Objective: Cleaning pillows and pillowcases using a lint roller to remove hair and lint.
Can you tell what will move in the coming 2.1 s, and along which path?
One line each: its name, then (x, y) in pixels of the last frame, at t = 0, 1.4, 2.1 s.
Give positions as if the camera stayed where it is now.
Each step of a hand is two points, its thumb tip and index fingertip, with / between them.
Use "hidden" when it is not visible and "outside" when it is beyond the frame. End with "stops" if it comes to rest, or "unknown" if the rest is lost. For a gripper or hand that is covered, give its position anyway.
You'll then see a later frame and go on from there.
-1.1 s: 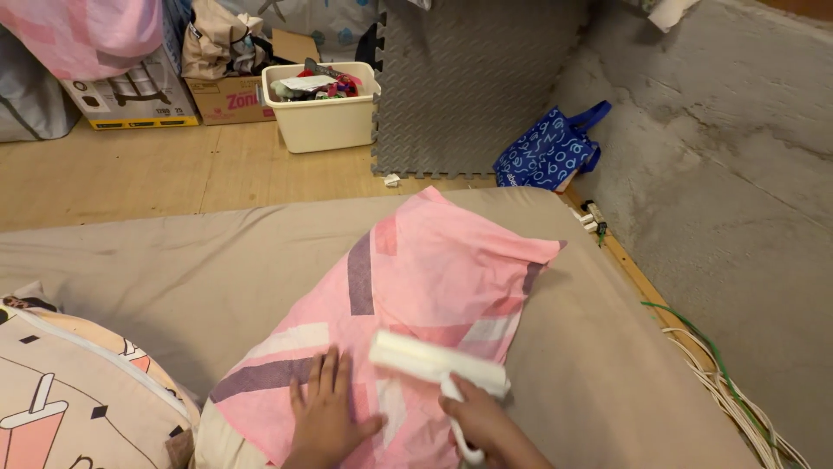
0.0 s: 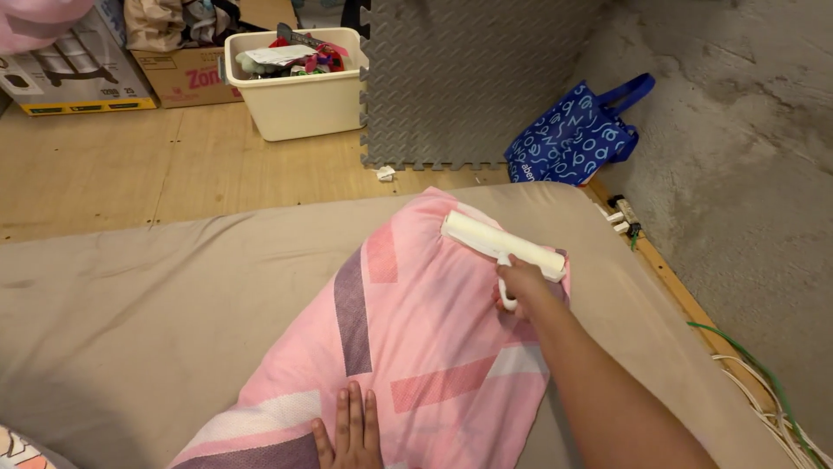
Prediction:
white lint roller: (504, 250) (331, 330) (347, 349)
left hand: (369, 423)/(362, 389) outside/(177, 442) outside/(189, 433)
right hand: (498, 269)/(508, 254) (326, 374)/(340, 335) (367, 400)/(370, 363)

